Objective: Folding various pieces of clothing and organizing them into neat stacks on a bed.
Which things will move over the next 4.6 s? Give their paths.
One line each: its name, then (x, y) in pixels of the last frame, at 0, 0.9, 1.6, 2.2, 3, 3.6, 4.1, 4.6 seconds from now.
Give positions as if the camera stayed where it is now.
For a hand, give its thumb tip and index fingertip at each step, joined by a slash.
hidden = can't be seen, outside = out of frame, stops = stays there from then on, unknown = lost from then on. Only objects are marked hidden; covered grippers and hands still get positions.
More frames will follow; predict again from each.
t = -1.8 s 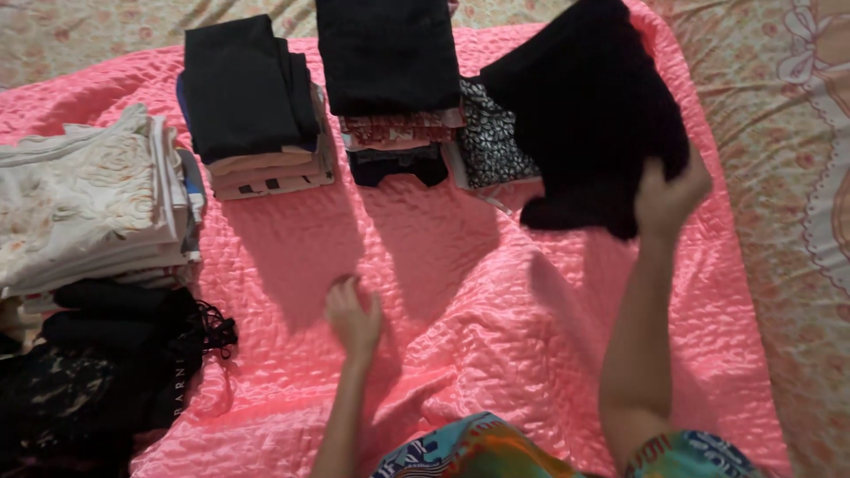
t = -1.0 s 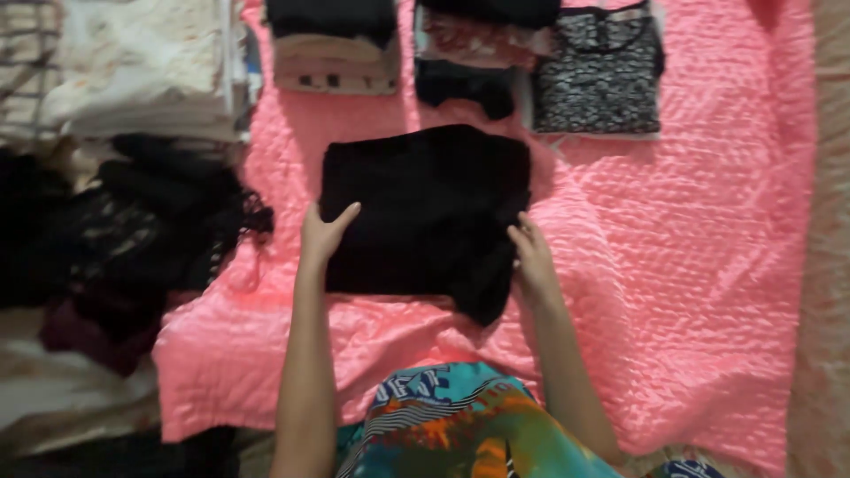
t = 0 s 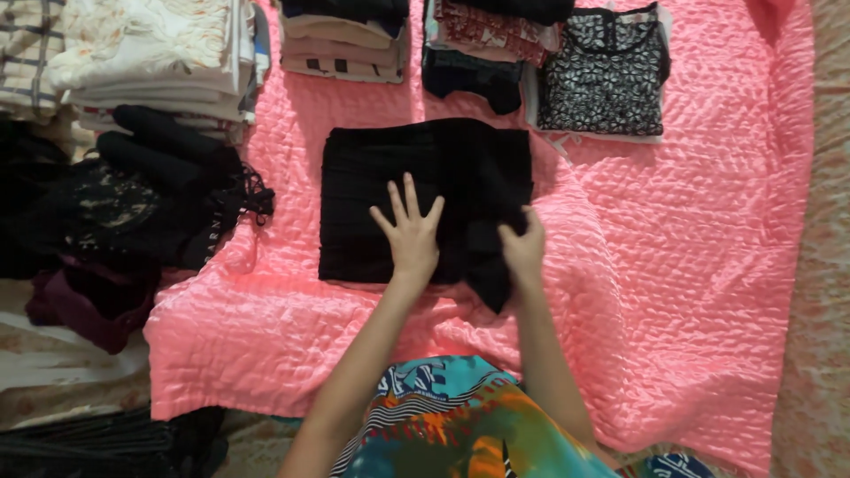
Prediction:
black pleated skirt: (428, 206) (543, 250) (500, 226) (501, 250) (507, 215) (508, 210) stops
left hand: (432, 233)/(437, 196) (441, 263)/(408, 232) (255, 151)/(263, 124) (318, 190)/(289, 146) (308, 126)/(288, 113) (320, 208)/(311, 177) (279, 214)/(280, 192) (288, 216)/(289, 200)
right hand: (500, 226)/(515, 205) (686, 307)/(692, 300) (767, 320)/(784, 310) (696, 324)/(728, 312) (776, 195)/(786, 185) (633, 279)/(642, 262) (725, 298)/(722, 297) (641, 308)/(655, 291)

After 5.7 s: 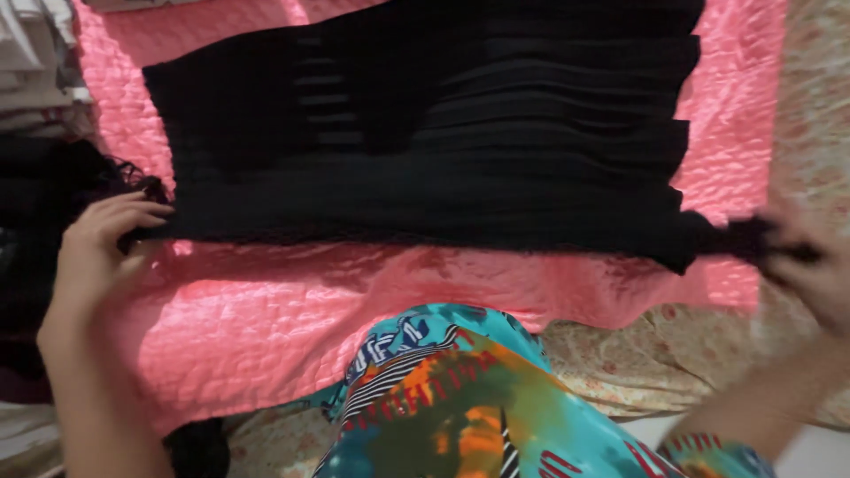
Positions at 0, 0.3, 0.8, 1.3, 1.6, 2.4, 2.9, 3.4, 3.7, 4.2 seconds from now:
black pleated skirt: (445, 133) (452, 152) (460, 152) (438, 137) (440, 129) (436, 137) (426, 133) (429, 122) (426, 117) (415, 117)
left hand: (150, 241)/(154, 223) (176, 266)/(180, 238) (166, 268)/(177, 246) (183, 247)/(173, 209) (189, 230)/(164, 204) (197, 204)/(165, 194) (182, 237)/(171, 213) (185, 202)/(161, 187) (175, 187)/(157, 184) (161, 181)/(146, 180)
right hand: (759, 262)/(767, 248) (747, 334)/(747, 317) unknown

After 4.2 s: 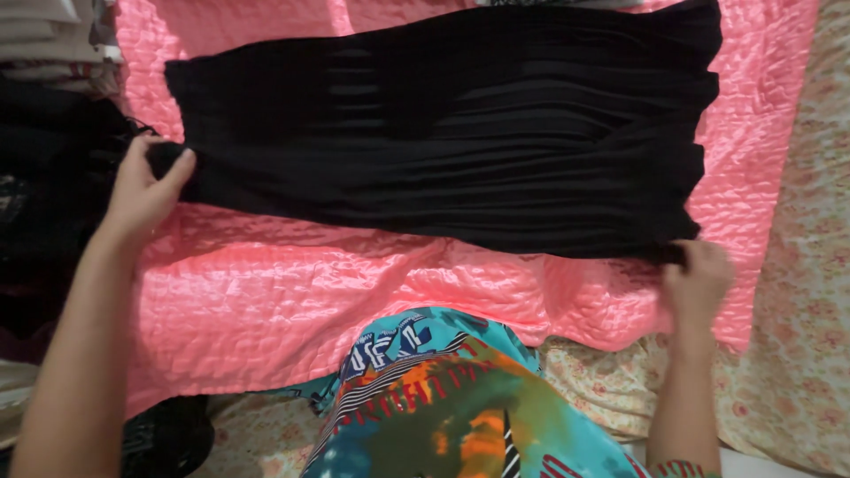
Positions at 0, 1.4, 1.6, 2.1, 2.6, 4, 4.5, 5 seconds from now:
black pleated skirt: (452, 133) (427, 114) (430, 119) (459, 161) (448, 161) (449, 156) (455, 148) (467, 159)
left hand: (192, 157)/(176, 153) (214, 59)/(207, 10) (211, 61)/(207, 33) (223, 195)/(211, 167) (211, 193)/(191, 146) (217, 167)/(210, 151) (233, 150)/(197, 140) (245, 146)/(203, 130)
right hand: (678, 263)/(682, 246) (640, 26)/outside (679, 26)/(683, 6) (724, 198)/(726, 179) (567, 155)/(583, 108) (243, 179)/(213, 152) (236, 195)/(226, 151) (299, 168)/(310, 130)

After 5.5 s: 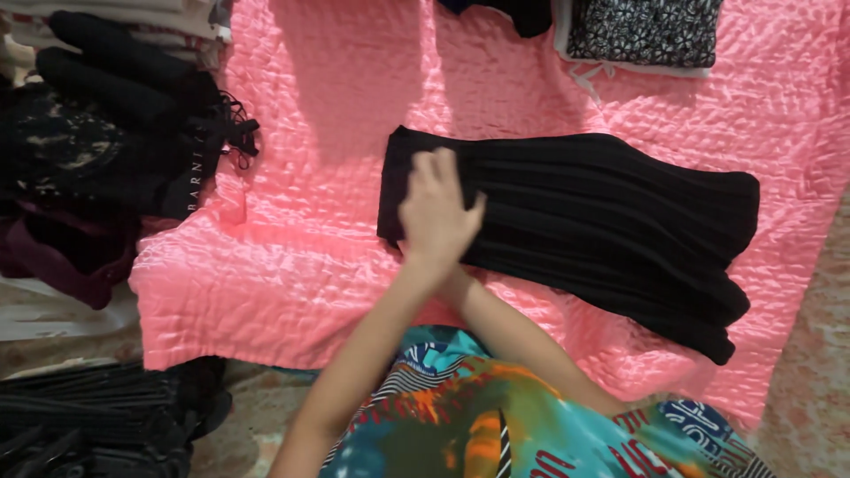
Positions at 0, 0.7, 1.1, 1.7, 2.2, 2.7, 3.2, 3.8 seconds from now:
black pleated skirt: (564, 219) (569, 222) (567, 215) (569, 220) (592, 216) (616, 230) (632, 240) (638, 245)
left hand: (482, 195)/(445, 157) (459, 198)/(465, 160) (458, 204)/(463, 163) (407, 195)/(397, 176) (471, 204)/(454, 156) (590, 247)/(589, 193) (581, 266)/(605, 210) (567, 266)/(597, 208)
right hand: (413, 234)/(400, 212) (451, 212)/(421, 194) (416, 256)/(419, 227) (446, 220)/(467, 182) (425, 254)/(493, 183) (492, 257)/(498, 239) (528, 280)/(538, 257) (572, 230)/(597, 193)

